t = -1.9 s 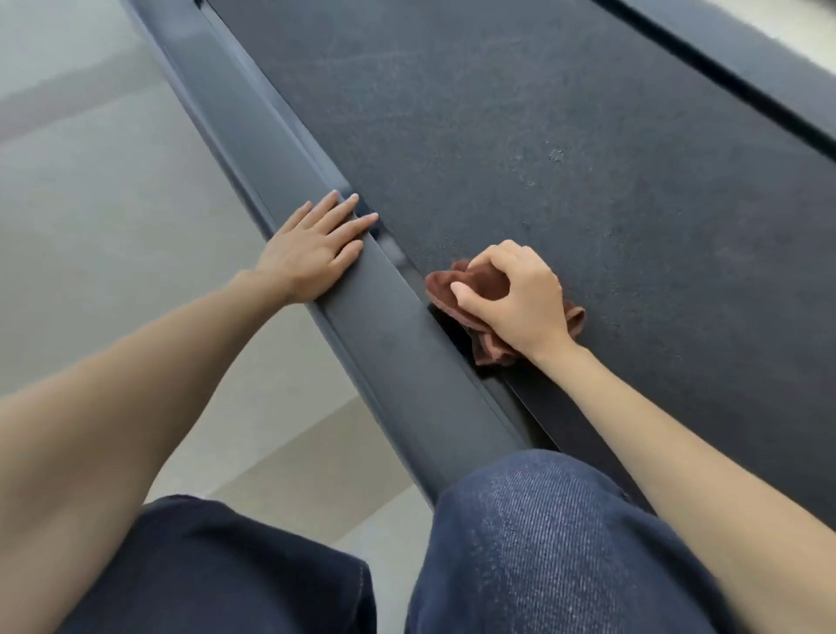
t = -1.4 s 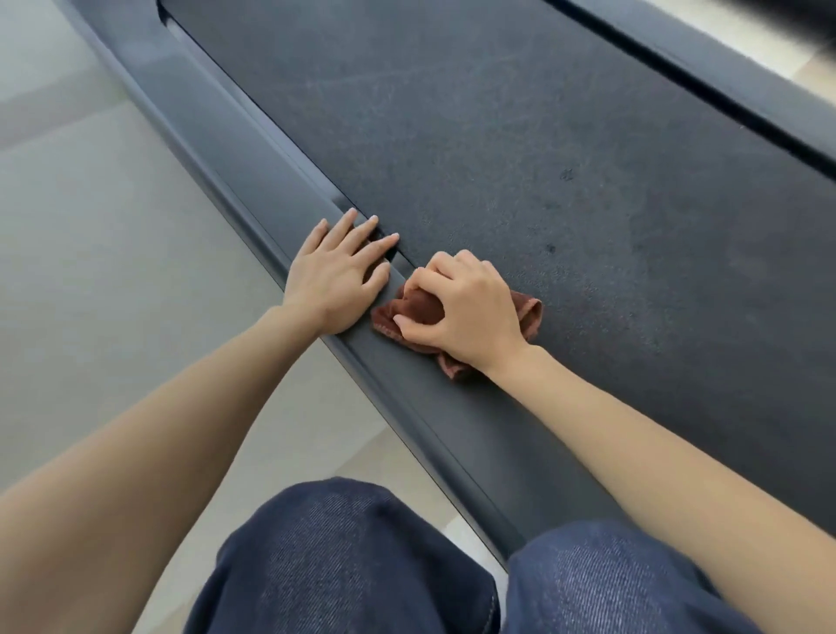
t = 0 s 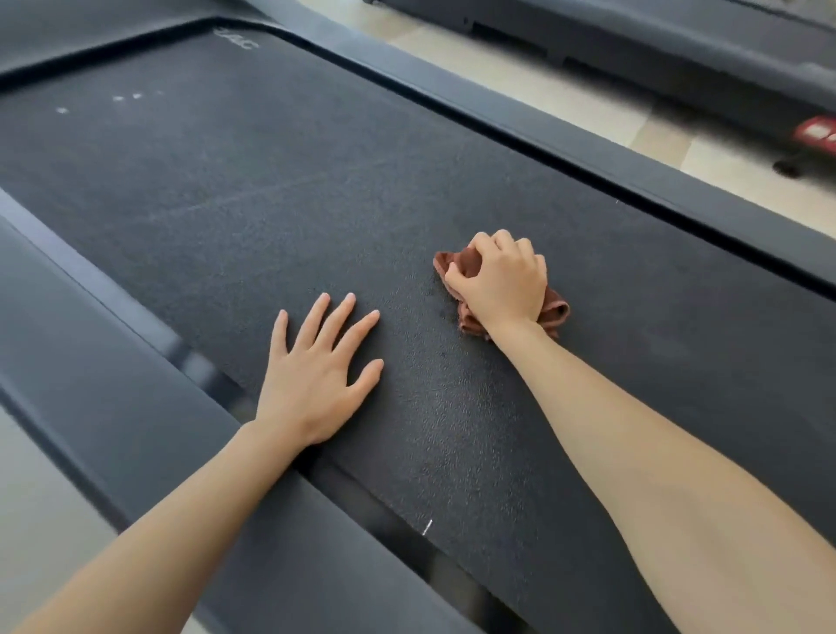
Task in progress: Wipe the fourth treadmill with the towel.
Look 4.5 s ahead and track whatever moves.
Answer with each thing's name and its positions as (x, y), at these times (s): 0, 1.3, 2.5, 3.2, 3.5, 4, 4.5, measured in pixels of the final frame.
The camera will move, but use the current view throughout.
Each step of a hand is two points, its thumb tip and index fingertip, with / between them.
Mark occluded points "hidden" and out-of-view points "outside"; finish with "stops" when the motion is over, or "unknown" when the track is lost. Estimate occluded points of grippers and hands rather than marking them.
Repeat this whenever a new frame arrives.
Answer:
brown towel: (481, 290) (488, 234) (374, 393) (264, 319) (344, 466) (272, 290) (362, 345)
left hand: (378, 358)/(373, 310) (378, 362)/(372, 324) (197, 356)/(213, 298) (170, 338)/(173, 291) (171, 338)/(169, 288) (168, 344)/(174, 289) (231, 310)/(242, 264)
right hand: (457, 260)/(475, 258) (468, 210)/(485, 203) (338, 384)/(356, 368) (222, 312)/(244, 305) (302, 458)/(318, 445) (232, 287)/(256, 268) (321, 332)/(341, 319)

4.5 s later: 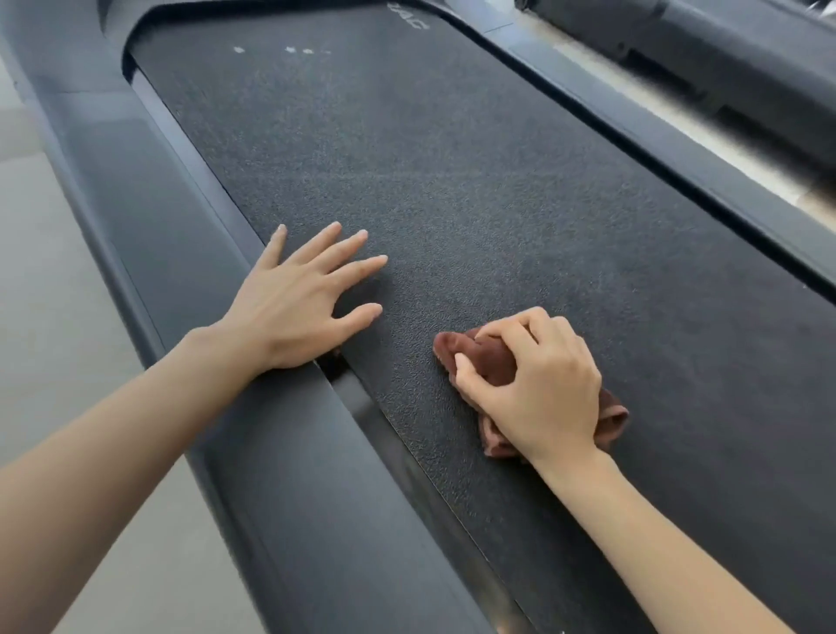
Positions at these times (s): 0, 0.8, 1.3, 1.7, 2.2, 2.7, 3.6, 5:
brown towel: (503, 382) (583, 426) (542, 233) (529, 240) (433, 408) (335, 159) (285, 229) (279, 105)
left hand: (379, 305)/(386, 252) (378, 295)/(384, 249) (377, 302)/(379, 256) (379, 299)/(380, 253) (254, 240)/(273, 213) (201, 172)/(231, 153) (197, 176)/(235, 159) (159, 99)/(190, 84)
right hand: (462, 354)/(482, 345) (546, 399)/(562, 391) (521, 205)/(537, 213) (509, 210)/(531, 211) (390, 377)/(408, 372) (297, 133)/(326, 135) (249, 200)/(278, 210) (254, 75)/(284, 82)

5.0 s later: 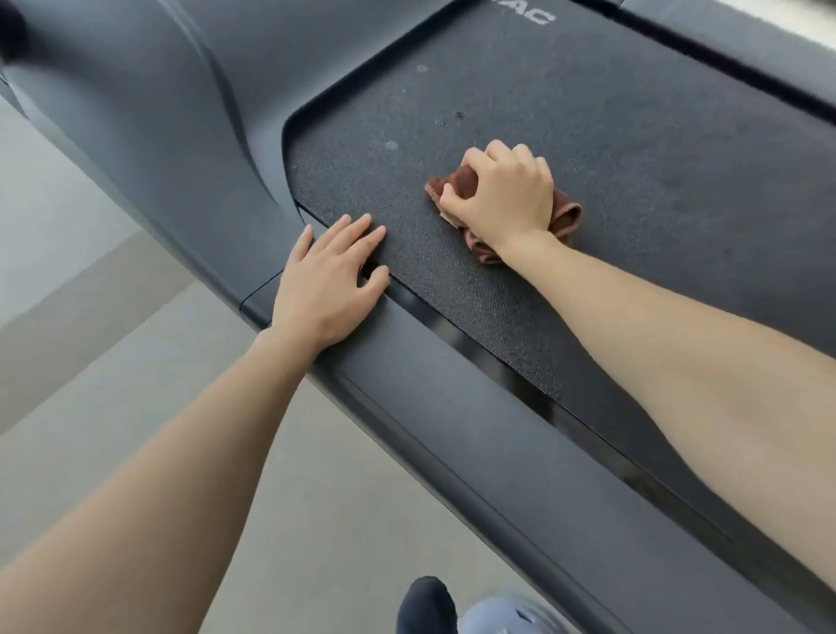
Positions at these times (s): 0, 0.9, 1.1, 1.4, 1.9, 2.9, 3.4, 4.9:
brown towel: (481, 212) (533, 173) (531, 166) (532, 170) (655, 313) (741, 350) (641, 166) (449, 132)
left hand: (386, 266)/(385, 221) (415, 269)/(423, 226) (413, 257)/(424, 222) (412, 257)/(425, 219) (475, 255)/(494, 217) (524, 256)/(547, 223) (517, 258)/(541, 224) (272, 172)/(291, 139)
right hand: (451, 187)/(475, 180) (507, 149)/(525, 143) (507, 142)/(525, 140) (509, 146)/(528, 145) (621, 292)/(633, 287) (705, 327)/(717, 326) (623, 129)/(640, 135) (425, 124)/(435, 108)

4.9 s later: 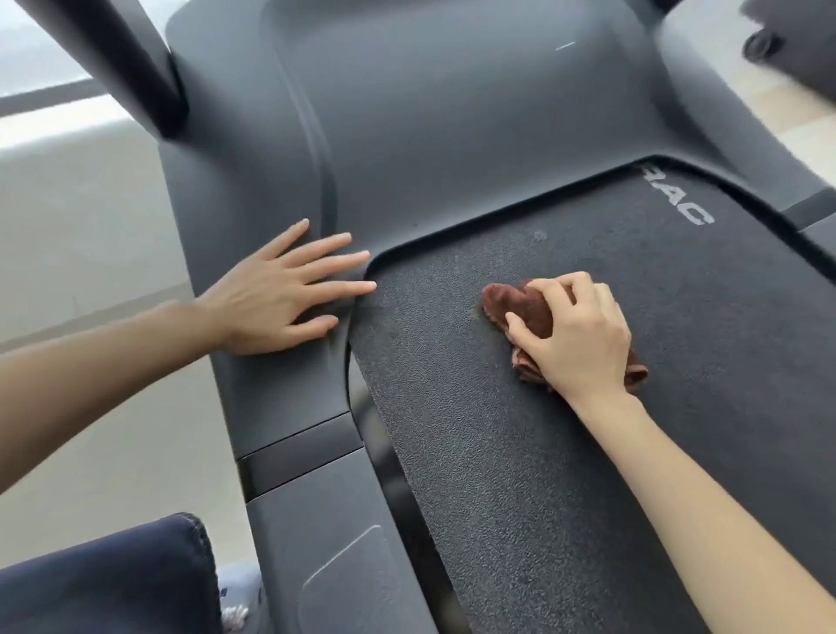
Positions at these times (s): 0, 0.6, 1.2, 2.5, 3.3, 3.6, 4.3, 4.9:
brown towel: (538, 327) (440, 302) (428, 160) (448, 320) (461, 416) (468, 395) (579, 614) (628, 511)
left hand: (335, 315)/(370, 282) (319, 294)/(352, 266) (315, 293)/(347, 249) (303, 284)/(330, 283) (302, 283)/(328, 280) (325, 323)/(351, 291) (384, 372)/(411, 324) (503, 402)/(514, 342)
right hand: (514, 313)/(533, 293) (414, 290)/(431, 277) (413, 129)/(430, 119) (435, 365)/(426, 343) (432, 466)/(431, 388) (414, 384)/(432, 374) (526, 608)/(547, 576) (592, 511)/(619, 476)

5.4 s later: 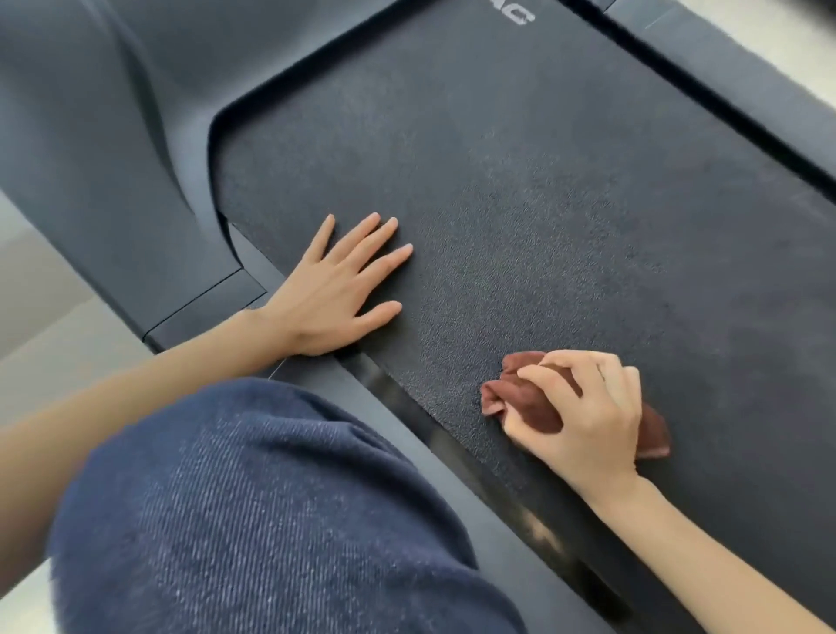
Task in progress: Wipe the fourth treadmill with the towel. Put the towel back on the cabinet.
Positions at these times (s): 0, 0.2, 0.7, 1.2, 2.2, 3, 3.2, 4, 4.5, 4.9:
brown towel: (555, 403) (533, 382) (650, 611) (492, 466) outside hidden hidden hidden hidden hidden
left hand: (397, 307)/(405, 248) (399, 306)/(408, 242) (396, 359)/(417, 290) (396, 395)/(433, 314) (378, 492)/(420, 442) unknown
right hand: (511, 385)/(524, 370) (491, 357)/(508, 345) (606, 586)/(614, 557) (452, 452)/(473, 437) outside unknown

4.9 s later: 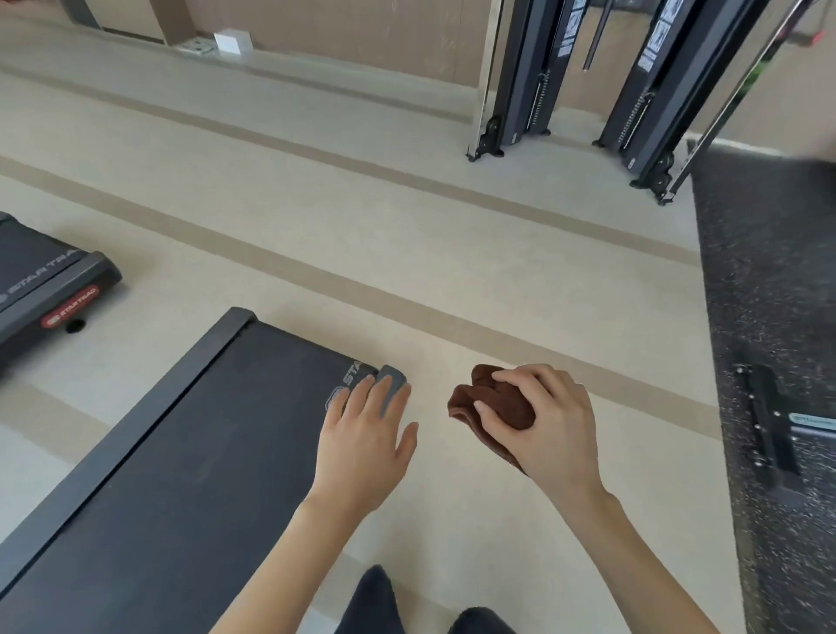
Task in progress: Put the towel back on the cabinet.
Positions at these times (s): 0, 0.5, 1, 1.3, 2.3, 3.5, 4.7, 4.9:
brown towel: (500, 409) (509, 298) (522, 191) (486, 151) (447, 48) (326, 35) outside outside
left hand: (407, 421)/(395, 401) (437, 304)/(424, 301) (471, 210)/(458, 213) (438, 163)/(427, 167) (413, 64)/(404, 70) (298, 47)/(293, 56) (207, 5)/(205, 13) (201, 6)/(199, 14)
right hand: (481, 397)/(496, 380) (493, 288)/(504, 282) (510, 185)/(514, 185) (475, 146)/(478, 147) (441, 42)/(442, 45) (320, 31)/(323, 36) outside outside

